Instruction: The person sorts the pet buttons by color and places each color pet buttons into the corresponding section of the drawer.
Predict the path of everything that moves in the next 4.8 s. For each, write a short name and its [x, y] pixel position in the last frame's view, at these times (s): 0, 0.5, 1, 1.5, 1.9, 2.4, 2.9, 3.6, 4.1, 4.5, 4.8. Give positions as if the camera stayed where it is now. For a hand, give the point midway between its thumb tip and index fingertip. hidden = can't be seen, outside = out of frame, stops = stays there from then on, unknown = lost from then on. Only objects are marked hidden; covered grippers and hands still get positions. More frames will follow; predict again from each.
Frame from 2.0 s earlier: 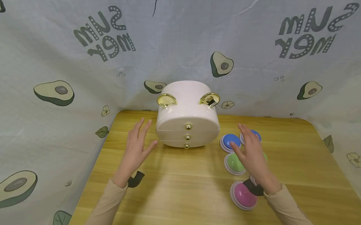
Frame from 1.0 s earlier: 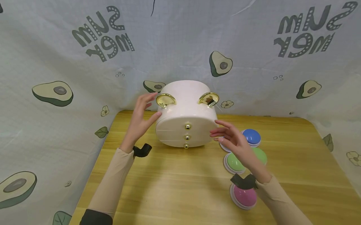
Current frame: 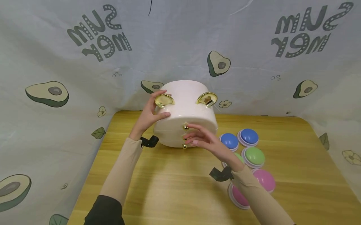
white drawer with gold knob: [184, 123] [182, 125] [182, 125] [185, 127] [185, 132] [187, 137] stops
right hand: [196, 134] [190, 130] [190, 131] [191, 139] [192, 150] [194, 162] [193, 166] [194, 168] [202, 169] [232, 169] [246, 171]

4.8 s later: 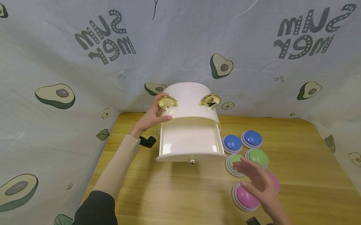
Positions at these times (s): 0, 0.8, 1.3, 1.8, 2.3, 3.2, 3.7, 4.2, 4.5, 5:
pink pet button: [245, 197] [245, 197] [245, 197] [245, 197] [246, 198] [245, 196] [249, 186] [253, 169] [253, 160] [244, 149]
right hand: [249, 173] [260, 188] [260, 195] [257, 198] [255, 197] [255, 196] [260, 186] [264, 168] [264, 161] [255, 149]

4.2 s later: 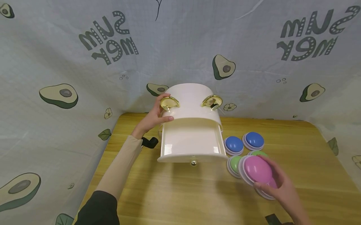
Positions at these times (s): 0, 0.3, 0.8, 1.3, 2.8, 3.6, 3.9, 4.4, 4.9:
pink pet button: [256, 171] [256, 162] [247, 150] [232, 143] [179, 135] [177, 137] [178, 144] stops
right hand: [266, 170] [266, 162] [258, 150] [241, 142] [183, 133] [181, 135] [180, 137] [183, 135] [197, 134]

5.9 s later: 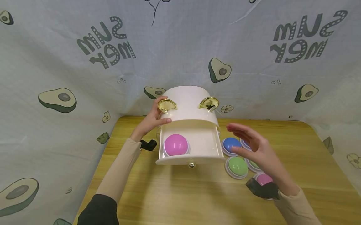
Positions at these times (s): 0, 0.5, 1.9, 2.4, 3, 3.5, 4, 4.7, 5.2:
pink pet button: [264, 180] [264, 180] [264, 180] [264, 180] [264, 180] [265, 185] [263, 184] [268, 173] [263, 161]
right hand: [238, 138] [257, 146] [284, 165] [284, 179] [277, 183] [277, 183] [276, 183] [284, 171] [283, 160]

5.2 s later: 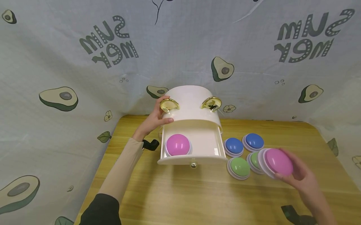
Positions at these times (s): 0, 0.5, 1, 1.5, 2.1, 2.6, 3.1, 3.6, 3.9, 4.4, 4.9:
pink pet button: [276, 163] [266, 155] [254, 146] [245, 142] [227, 138] [216, 138] [208, 139] [207, 139] [207, 140] [206, 144] [206, 144]
right hand: [287, 162] [278, 152] [264, 144] [255, 141] [237, 135] [226, 135] [217, 136] [215, 137] [213, 138] [213, 138] [221, 136]

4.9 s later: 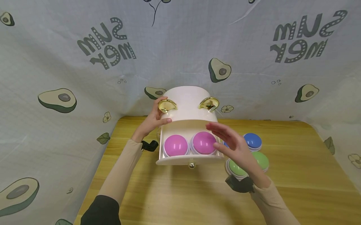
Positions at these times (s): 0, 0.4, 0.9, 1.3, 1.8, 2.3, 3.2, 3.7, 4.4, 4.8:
white drawer with gold knob: [190, 143] [190, 143] [190, 143] [190, 143] [190, 143] [189, 142] [188, 137] [188, 130] [188, 126] [186, 129]
right hand: [219, 136] [219, 149] [208, 175] [200, 179] [196, 175] [196, 170] [193, 151] [193, 143] [192, 136] [192, 135]

